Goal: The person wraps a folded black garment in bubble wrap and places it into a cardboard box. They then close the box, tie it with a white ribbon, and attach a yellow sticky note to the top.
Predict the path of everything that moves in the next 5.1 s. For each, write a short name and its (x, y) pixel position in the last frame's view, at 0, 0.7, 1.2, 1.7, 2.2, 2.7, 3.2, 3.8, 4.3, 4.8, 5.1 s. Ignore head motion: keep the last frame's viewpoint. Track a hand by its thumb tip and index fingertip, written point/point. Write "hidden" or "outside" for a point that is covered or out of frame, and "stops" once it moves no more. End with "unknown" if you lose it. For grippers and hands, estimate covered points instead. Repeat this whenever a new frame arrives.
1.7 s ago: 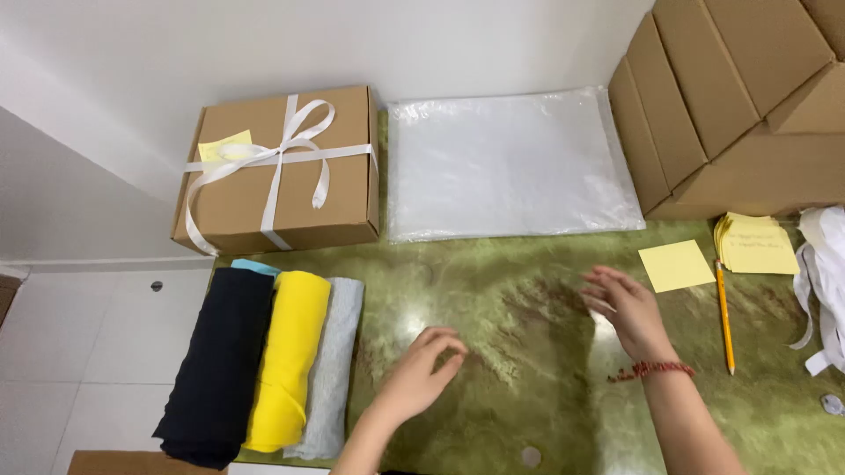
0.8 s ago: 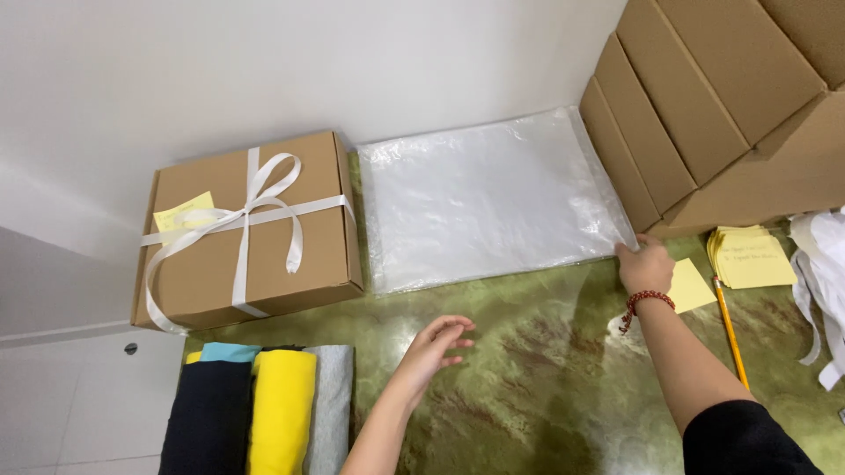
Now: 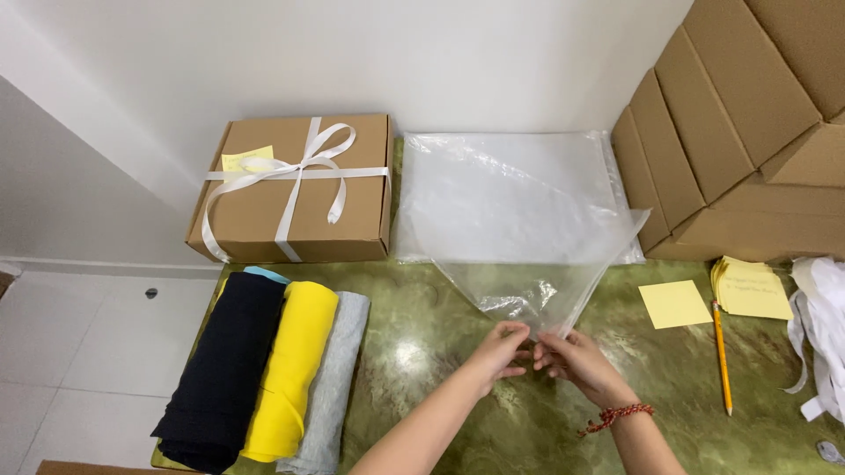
clear plastic bag: (515, 235) (526, 249) (521, 248) (511, 255) (539, 264) (517, 256) (516, 250) (517, 250) (526, 252) (521, 258) (521, 258)
rolled black garment: (223, 369) (223, 369) (223, 369) (223, 369) (223, 369) (223, 369) (223, 369) (223, 369) (223, 369) (238, 356) (249, 348)
left hand: (529, 329)/(527, 330) (527, 333)/(539, 335) (489, 325)/(506, 330) (499, 363)/(483, 325) (484, 351)/(483, 305) (520, 397)/(529, 366) (471, 346)/(467, 313) (462, 349)/(493, 293) (443, 373)/(499, 316) (248, 324)/(240, 293) (254, 348)/(187, 331)
right hand: (539, 336)/(537, 346) (580, 329)/(553, 357) (559, 329)/(554, 327) (541, 339)/(539, 343) (601, 357)/(595, 357) (560, 332)/(557, 338) (596, 333)/(608, 348) (489, 279)/(506, 234) (485, 357)/(487, 339) (427, 367)/(421, 343) (394, 380)/(382, 359)

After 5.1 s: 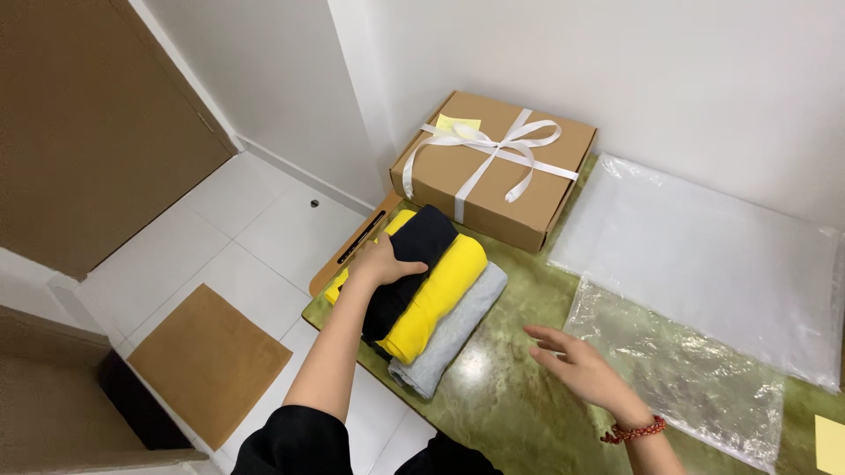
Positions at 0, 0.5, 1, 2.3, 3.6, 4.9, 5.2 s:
clear plastic bag: (693, 317) (693, 317) (693, 317) (714, 294) (660, 261) (665, 281) (677, 263)
rolled black garment: (403, 270) (565, 279) (665, 377) (671, 397) (655, 213) (671, 205) (671, 205)
left hand: (428, 267)/(382, 232) (578, 273)/(564, 236) (687, 385)/(671, 320) (601, 349)/(657, 324) (602, 285)/(580, 262) (550, 327)/(538, 309) (589, 271)/(585, 252)
right hand: (532, 350)/(522, 330) (644, 299)/(593, 294) (703, 362)/(654, 344) (690, 375)/(685, 373) (660, 229)/(637, 226) (609, 410)/(605, 392) (706, 294)/(698, 279)

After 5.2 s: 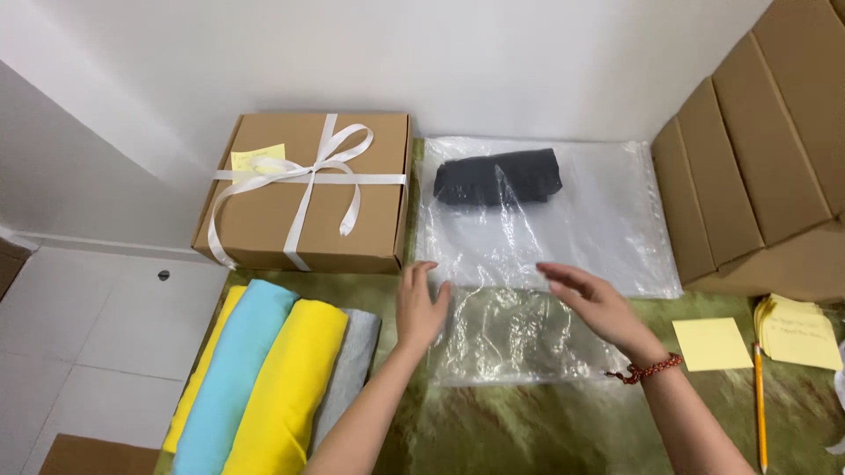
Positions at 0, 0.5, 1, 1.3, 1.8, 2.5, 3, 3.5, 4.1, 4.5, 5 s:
clear plastic bag: (515, 257) (501, 239) (516, 246) (513, 252) (517, 277) (517, 295) (517, 292) (513, 281) (509, 273) stops
rolled black garment: (498, 178) (496, 178) (497, 194) stops
left hand: (446, 285)/(435, 266) (488, 210)/(479, 176) (499, 269)/(492, 241) (476, 299)/(465, 266) (482, 387)/(471, 341) (468, 414)/(462, 378) (466, 418)/(474, 385) (462, 397)/(464, 381) (422, 280)/(409, 269) (422, 277)/(414, 267) (426, 262)/(427, 271)
right hand: (548, 285)/(538, 264) (516, 200)/(520, 174) (486, 258)/(481, 234) (553, 263)/(559, 242) (538, 377)/(545, 341) (472, 434)/(474, 424) (545, 413)/(548, 407) (623, 403)/(626, 395) (591, 248)/(599, 254) (586, 254)/(593, 263) (583, 254)/(583, 265)

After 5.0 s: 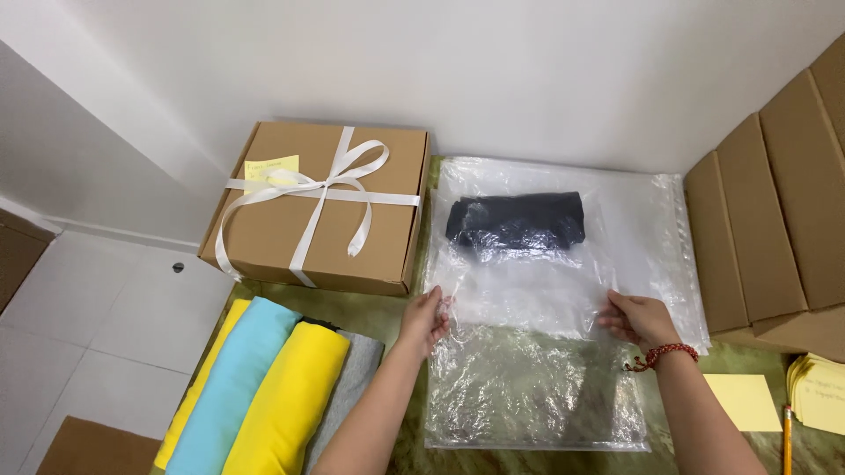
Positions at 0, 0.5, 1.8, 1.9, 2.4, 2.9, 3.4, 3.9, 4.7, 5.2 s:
clear plastic bag: (526, 303) (536, 240) (524, 377) (527, 384) (527, 377) (529, 369) (530, 373) (531, 391) hidden hidden
rolled black garment: (516, 220) (520, 213) (523, 346) (525, 350) (524, 345) (526, 340) (530, 341) (530, 414) stops
left hand: (437, 288)/(438, 296) (447, 177)/(451, 178) (416, 412)/(405, 413) (417, 405)/(402, 397) (526, 383)/(530, 340) (522, 397)/(523, 343) (523, 407)/(524, 349) (497, 419)/(480, 357) outside unknown
right hand: (607, 292)/(606, 304) (644, 194)/(646, 210) (633, 449)/(627, 454) (657, 442)/(661, 435) (524, 358)/(536, 328) (519, 363)/(533, 327) (527, 372)/(552, 328) (602, 385)/(635, 354) unknown

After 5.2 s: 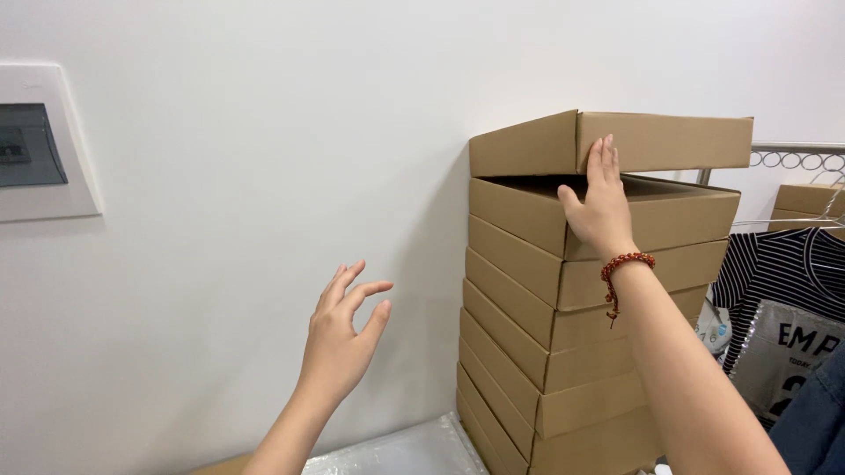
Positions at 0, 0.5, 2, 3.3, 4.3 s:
plain cardboard box: (607, 142) (603, 158) outside outside outside
left hand: (385, 304)/(394, 290) (371, 300)/(374, 276) outside outside outside
right hand: (564, 186)/(600, 143) (584, 193)/(587, 119) outside (378, 425)/(380, 372) outside

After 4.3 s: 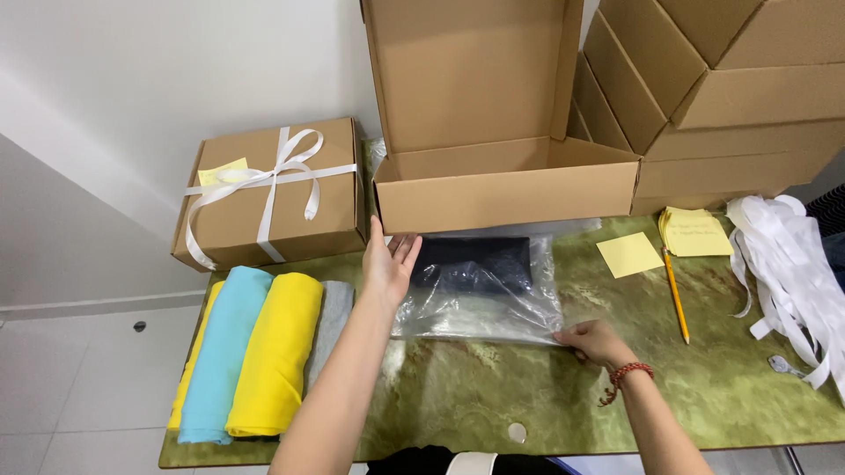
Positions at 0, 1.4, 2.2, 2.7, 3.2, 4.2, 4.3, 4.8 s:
clear plastic bag: (475, 290) (562, 382) (530, 264) (493, 235) stops
rolled black garment: (469, 263) (555, 353) (535, 240) (491, 219) (490, 222) (487, 218) (487, 218) hidden
plain cardboard box: (495, 178) (478, 194) (478, 194) (478, 194) (478, 194) (487, 207) (490, 211) (502, 231)
left hand: (374, 212)/(390, 224) (482, 343)/(477, 350) (430, 237)/(419, 262) (415, 208)/(415, 210) (431, 223)/(413, 224) (376, 249)/(378, 231) (367, 243)/(374, 232) (362, 258)/(367, 251)
right hand: (558, 337)/(565, 346) (649, 374)/(649, 377) (651, 244)/(651, 245) (573, 210)/(577, 210) (567, 181)/(570, 170) (582, 140)/(620, 118) (602, 137)/(653, 111) (655, 255)/(646, 237)

